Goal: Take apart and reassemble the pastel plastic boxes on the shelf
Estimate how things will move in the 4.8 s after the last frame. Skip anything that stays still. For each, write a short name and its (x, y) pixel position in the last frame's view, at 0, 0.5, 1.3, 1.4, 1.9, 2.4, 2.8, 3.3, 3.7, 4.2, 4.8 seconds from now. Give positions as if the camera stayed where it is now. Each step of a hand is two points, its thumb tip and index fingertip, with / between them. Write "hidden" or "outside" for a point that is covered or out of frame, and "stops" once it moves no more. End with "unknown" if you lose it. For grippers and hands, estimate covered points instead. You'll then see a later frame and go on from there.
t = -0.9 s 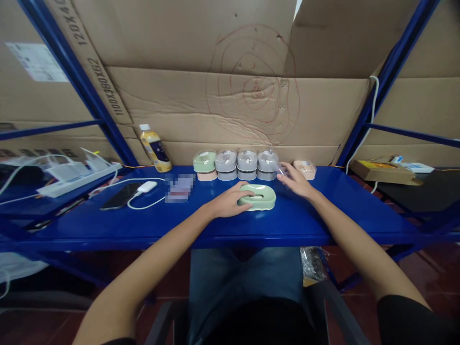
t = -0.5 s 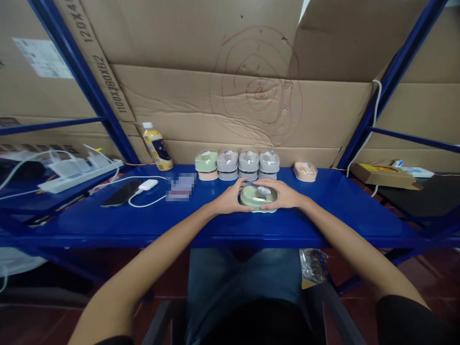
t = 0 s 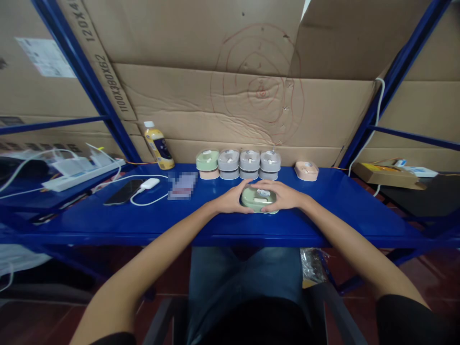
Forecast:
green plastic box: (259, 199) (259, 200) (258, 201) (258, 200) (258, 201) (291, 189) (286, 170) stops
clear lid of green box: (259, 196) (260, 196) (260, 197) (260, 197) (261, 197) (293, 185) (287, 167) stops
grey plastic box body: (270, 163) (270, 163) (270, 163) (270, 163) (270, 163) (270, 163) (270, 163) (268, 162) (269, 170) (253, 197) (257, 195)
clear lid of grey box: (270, 156) (270, 156) (270, 156) (270, 156) (270, 156) (270, 156) (270, 156) (269, 155) (269, 165) (253, 191) (278, 163)
white base tray of grey box: hidden hidden hidden hidden hidden hidden hidden hidden (269, 178) (253, 209) (257, 203)
left hand: (255, 214)/(256, 179) (253, 214)/(257, 180) (253, 215)/(258, 182) (253, 215)/(258, 181) (253, 214)/(257, 183) (251, 201)/(253, 185) (251, 201)/(253, 186) (251, 201)/(253, 186) (251, 195)/(246, 173) (251, 211)/(252, 180) (254, 205)/(255, 196)
right hand: (262, 212)/(248, 186) (262, 213)/(248, 187) (264, 213)/(248, 189) (263, 213)/(248, 189) (264, 216)/(254, 188) (291, 200)/(296, 181) (278, 175)/(290, 165) (262, 167)/(273, 155) (271, 173)/(271, 161) (264, 213)/(250, 183) (274, 169)/(274, 161)

